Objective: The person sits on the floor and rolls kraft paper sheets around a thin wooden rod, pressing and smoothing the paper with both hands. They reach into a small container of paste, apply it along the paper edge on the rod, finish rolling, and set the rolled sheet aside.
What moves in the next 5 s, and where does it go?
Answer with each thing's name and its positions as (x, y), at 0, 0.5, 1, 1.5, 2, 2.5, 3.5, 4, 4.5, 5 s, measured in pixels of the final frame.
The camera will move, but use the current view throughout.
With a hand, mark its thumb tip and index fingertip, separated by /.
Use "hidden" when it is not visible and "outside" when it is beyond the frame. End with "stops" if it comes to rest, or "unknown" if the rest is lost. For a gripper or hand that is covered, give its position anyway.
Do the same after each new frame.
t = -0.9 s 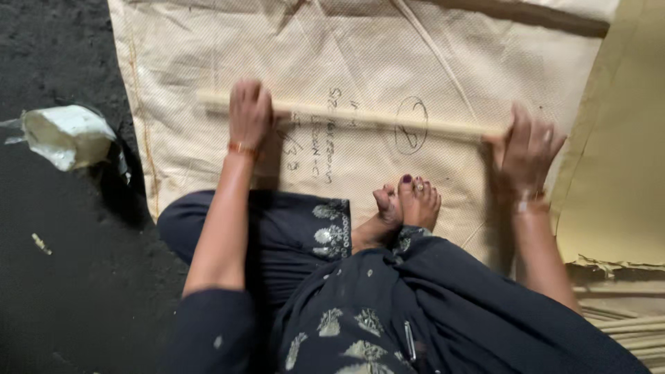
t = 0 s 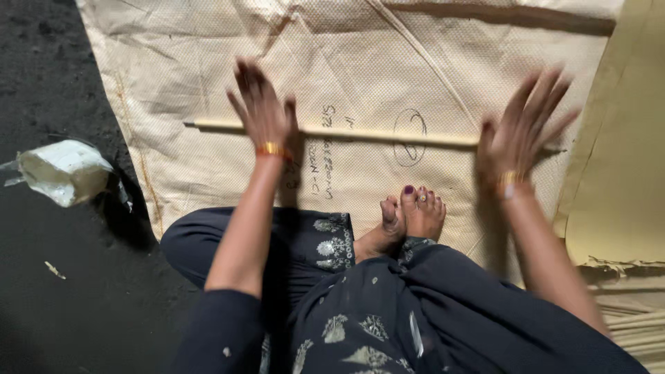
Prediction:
rod wrapped in kraft paper: (374, 136) (361, 151) (365, 116) (361, 176) (356, 125) (345, 167) (361, 170) (377, 125) (389, 156) (382, 122)
left hand: (294, 91)/(254, 65) (365, 131)/(328, 99) (371, 66)/(336, 28) (320, 176)/(288, 156) (296, 78)/(251, 57) (381, 168)/(354, 140) (325, 172)/(310, 159) (306, 74)/(267, 49) (307, 155)/(270, 132) (286, 67)/(254, 38)
right hand: (485, 117)/(540, 74) (463, 169)/(495, 134) (478, 103)/(522, 59) (433, 173)/(469, 139) (424, 59)/(462, 17) (461, 167)/(511, 134) (447, 194)/(483, 158) (457, 83)/(497, 38) (466, 159)/(524, 122) (495, 96)/(545, 54)

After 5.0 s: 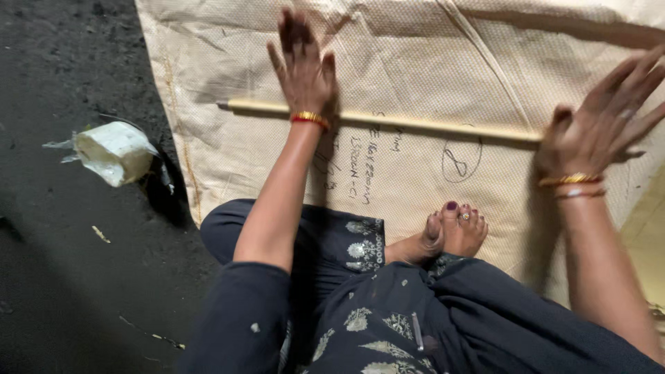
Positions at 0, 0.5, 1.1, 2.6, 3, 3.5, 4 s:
rod wrapped in kraft paper: (428, 126) (413, 153) (439, 101) (400, 149) (412, 112) (403, 131) (420, 134)
left hand: (332, 57)/(301, 23) (303, 128)/(270, 102) (298, 14)/outside (346, 147)/(319, 112) (390, 68)/(363, 31) (367, 124)/(353, 99) (337, 110)/(300, 85)
right hand: (561, 111)/(631, 68) (531, 182)/(592, 152) (626, 78)/(654, 83) (535, 179)/(591, 150) (569, 118)/(649, 84) (510, 176)/(564, 139) (521, 125)/(585, 84)

